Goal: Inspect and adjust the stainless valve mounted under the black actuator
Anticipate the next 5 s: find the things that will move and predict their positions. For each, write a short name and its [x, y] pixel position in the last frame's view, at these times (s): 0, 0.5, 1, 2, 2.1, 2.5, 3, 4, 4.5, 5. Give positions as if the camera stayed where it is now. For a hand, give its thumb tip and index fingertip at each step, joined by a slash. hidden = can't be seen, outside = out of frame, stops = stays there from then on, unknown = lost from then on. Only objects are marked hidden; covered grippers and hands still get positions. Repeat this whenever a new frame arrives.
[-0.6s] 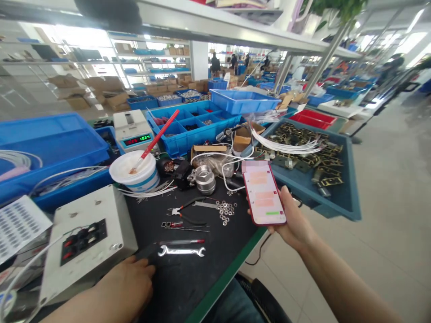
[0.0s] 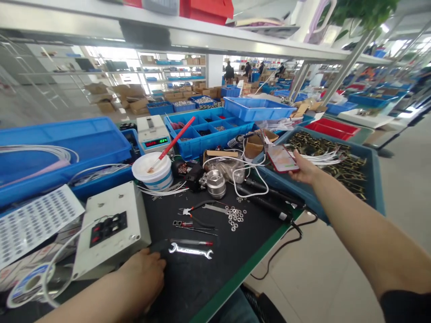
left hand: [147, 297]/[155, 298] [152, 297]/[155, 293] [147, 303]/[157, 305] outside outside outside outside outside outside outside
right hand: [293, 151]/[280, 158] [282, 152]/[272, 164] unknown

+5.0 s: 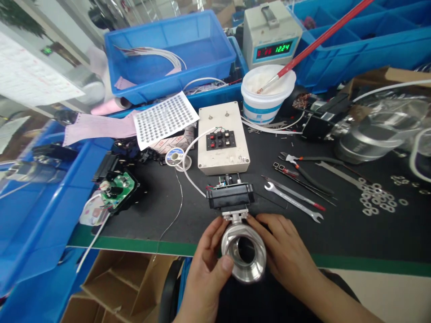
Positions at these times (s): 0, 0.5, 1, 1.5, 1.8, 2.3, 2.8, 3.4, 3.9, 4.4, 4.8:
stainless valve with black actuator: [237, 225] [238, 225] [236, 225] [235, 220] [237, 215] stops
silver open-end wrench: [294, 202] [294, 202] [294, 202] [291, 190] [274, 205] [278, 207] [273, 209] [268, 212] [253, 217] [254, 215] [256, 214]
left hand: [227, 254]/[220, 220] [226, 261]/[215, 224] [238, 263]/[220, 227] [297, 322]/[335, 318] [301, 288]/[292, 285] [301, 279]/[320, 260] [302, 278]/[311, 264] [306, 290]/[286, 289] [302, 284]/[300, 271] [300, 270]/[289, 277] [295, 271]/[291, 273]
right hand: [265, 237]/[246, 218] [268, 238]/[248, 219] [280, 228]/[265, 213] [287, 190]/[281, 191] [282, 204]/[278, 207] [246, 214]/[252, 231] [266, 221]/[263, 227] [271, 212]/[274, 214] [274, 218]/[267, 225] [258, 210]/[266, 217] [275, 209]/[274, 220]

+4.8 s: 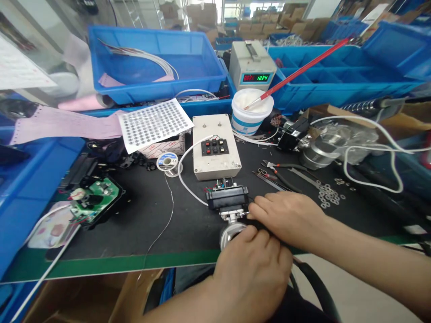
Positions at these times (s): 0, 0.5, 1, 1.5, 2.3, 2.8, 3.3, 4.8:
stainless valve with black actuator: [231, 215] [223, 224] [220, 226] [218, 222] [213, 226] [215, 226] [212, 228] [228, 220]
silver open-end wrench: [249, 214] [250, 223] [237, 221] [238, 220] [229, 222] [233, 223] [231, 224] [253, 218]
left hand: [284, 258]/[282, 260] [233, 257]/[244, 257] [233, 258]/[246, 260] [232, 257]/[244, 260] [210, 267]/[220, 274] [221, 263]/[234, 267] [209, 270]/[218, 274] [252, 254]/[262, 254]
right hand: [265, 207]/[265, 217] [264, 223]/[261, 226] [255, 225]/[248, 230] [259, 223]/[252, 227] [231, 223]/[232, 224] [246, 221]/[247, 227] [239, 222]/[240, 222] [268, 220]/[270, 224]

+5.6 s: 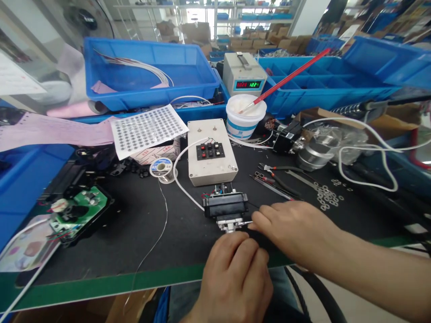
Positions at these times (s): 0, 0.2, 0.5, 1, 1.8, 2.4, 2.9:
stainless valve with black actuator: [228, 222] [230, 220] [233, 232] [216, 236] [219, 227] stops
silver open-end wrench: [248, 223] [248, 221] [264, 210] [251, 230] [235, 228] [257, 220] [243, 224]
left hand: [257, 258]/[266, 255] [261, 257]/[269, 255] [263, 290]/[229, 244] [227, 276]/[243, 261] [245, 281]/[258, 259] [249, 282]/[260, 257] [266, 271]/[258, 274]
right hand: [259, 221]/[265, 228] [255, 222]/[262, 226] [268, 217]/[276, 228] [258, 237]/[256, 248] [250, 226]/[252, 237] [258, 222]/[260, 221] [239, 224]/[253, 227]

